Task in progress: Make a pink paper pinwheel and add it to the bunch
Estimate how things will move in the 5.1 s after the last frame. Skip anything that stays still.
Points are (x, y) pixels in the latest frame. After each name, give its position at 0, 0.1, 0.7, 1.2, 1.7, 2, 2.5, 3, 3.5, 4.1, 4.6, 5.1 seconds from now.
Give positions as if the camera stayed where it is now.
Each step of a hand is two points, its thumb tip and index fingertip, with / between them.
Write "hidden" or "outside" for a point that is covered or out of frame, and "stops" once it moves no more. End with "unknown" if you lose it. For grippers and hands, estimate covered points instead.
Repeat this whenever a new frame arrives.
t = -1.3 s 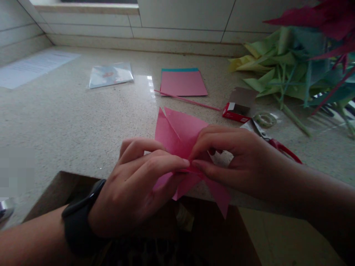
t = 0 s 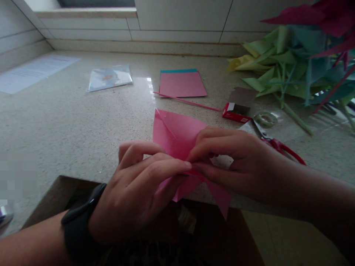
pink paper pinwheel head: (183, 153) (183, 153) (183, 151) (184, 153) (190, 128) (192, 117) (197, 112) (216, 94) (220, 91) (223, 97) (234, 93) (230, 100)
left hand: (174, 172)/(188, 168) (174, 173)/(187, 168) (174, 171)/(184, 163) (176, 167)/(180, 152) (175, 158)/(178, 155) (174, 157)/(181, 147) (188, 160)/(187, 138) (202, 137)/(199, 124) (214, 119)/(207, 114) (215, 126)/(212, 117) (214, 127)/(213, 120) (213, 122)/(207, 123)
right hand: (192, 168)/(190, 174) (192, 168)/(190, 175) (193, 175)/(187, 176) (194, 170)/(193, 172) (204, 148)/(202, 150) (201, 145)/(203, 150) (204, 143)/(209, 148) (218, 126)/(224, 130) (225, 116)/(226, 115) (224, 123)/(228, 118) (289, 86)/(335, 33) (269, 79)/(276, 60)

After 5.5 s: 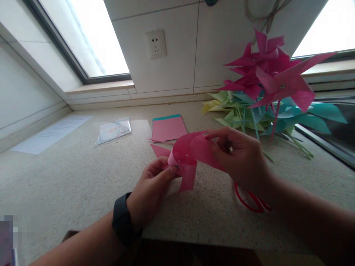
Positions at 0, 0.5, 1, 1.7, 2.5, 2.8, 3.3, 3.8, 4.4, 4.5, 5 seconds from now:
pink paper pinwheel head: (186, 157) (184, 156) (183, 157) (184, 158) (183, 158) (182, 158) (182, 159) (183, 158) (181, 156) (181, 156) (176, 154)
left hand: (178, 166)/(176, 166) (176, 166)/(177, 162) (178, 169)/(179, 166) (181, 172)/(182, 165) (181, 174)/(181, 165) (180, 175)/(181, 165) (180, 174)/(181, 166) (182, 173)/(182, 165) (184, 170)/(183, 162) (184, 170)/(183, 163) (175, 165)/(175, 161)
right hand: (209, 144)/(205, 142) (206, 147)/(202, 142) (202, 152)/(201, 147) (198, 155)/(198, 147) (200, 173)/(189, 169) (198, 178)/(189, 173) (196, 177)/(190, 175) (191, 174)/(190, 170) (189, 168)/(191, 164) (188, 168)/(190, 163) (216, 137)/(213, 145)

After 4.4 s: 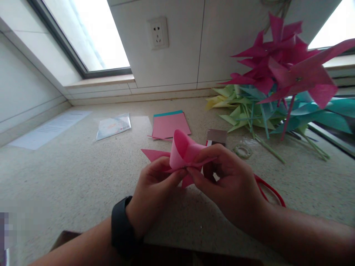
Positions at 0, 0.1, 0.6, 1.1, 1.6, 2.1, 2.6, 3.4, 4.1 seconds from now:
pink paper pinwheel head: (184, 155) (184, 155) (178, 152) (191, 166) (194, 168) (195, 171) (181, 154) (183, 157) (185, 161)
left hand: (187, 171)/(186, 162) (188, 171)/(187, 163) (178, 165)/(177, 160) (187, 173)/(184, 169) (191, 176)/(186, 172) (192, 180)/(188, 175) (183, 168)/(181, 162) (186, 171)/(185, 168) (186, 178)/(186, 172)
right hand: (193, 169)/(196, 164) (192, 169)/(195, 164) (226, 135)/(222, 144) (197, 160)/(196, 155) (200, 152)/(197, 156) (198, 156)/(197, 165) (217, 157)/(224, 164) (186, 174)/(191, 169) (190, 179)/(194, 181)

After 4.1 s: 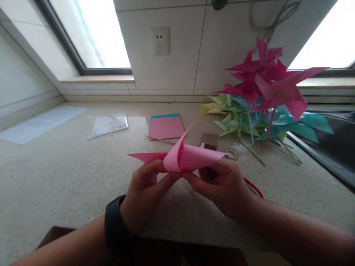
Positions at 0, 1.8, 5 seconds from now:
pink paper pinwheel head: (180, 159) (187, 160) (193, 159)
left hand: (180, 173)/(180, 169) (193, 202)/(183, 168) (174, 181)/(188, 165)

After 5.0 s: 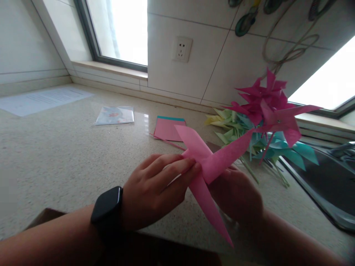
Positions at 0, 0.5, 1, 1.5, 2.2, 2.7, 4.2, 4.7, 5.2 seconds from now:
pink paper pinwheel head: (204, 164) (202, 164) (202, 159) (197, 163) (189, 166) (184, 168) (157, 172) stops
thin pink paper stick: (169, 143) (169, 143) (169, 143) (169, 143) (169, 143) (169, 143) (182, 133) (186, 133) (192, 151)
left hand: (181, 182)/(199, 169) (179, 180)/(199, 171) (184, 194)/(200, 172) (190, 169)/(187, 160) (190, 173)/(189, 174) (188, 176)/(185, 176) (160, 176)/(158, 176) (158, 171)/(156, 173) (158, 172)/(157, 171)
right hand: (213, 168)/(206, 174) (202, 165)/(203, 164) (197, 165)/(196, 161) (194, 168)/(193, 165) (189, 173)/(187, 173) (187, 177)/(187, 165) (188, 144)/(187, 146) (198, 158)/(195, 159) (197, 169)/(191, 147)

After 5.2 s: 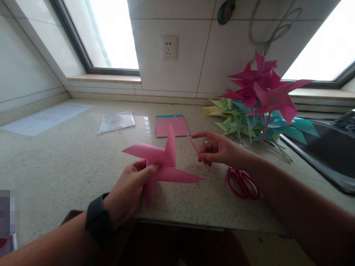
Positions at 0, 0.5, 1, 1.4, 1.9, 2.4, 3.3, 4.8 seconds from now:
pink paper pinwheel head: (162, 164) (162, 164) (163, 164) (165, 167) (167, 168) (166, 170) (168, 173) (167, 168)
thin pink paper stick: (192, 143) (196, 141) (205, 138) (188, 162) (173, 179) (174, 179) (173, 182) (183, 173)
left hand: (163, 164)/(163, 165) (163, 164)/(163, 165) (164, 164)/(164, 166) (168, 168)/(166, 172) (172, 176)/(166, 182) (171, 183)/(169, 181) (169, 187)/(171, 174) (172, 177)/(170, 180)
right hand: (200, 158)/(191, 139) (196, 155)/(195, 150) (209, 142)/(203, 139) (198, 163)/(189, 161) (184, 182)/(178, 179) (183, 180)/(181, 179) (182, 184)/(183, 182) (180, 175)/(179, 176)

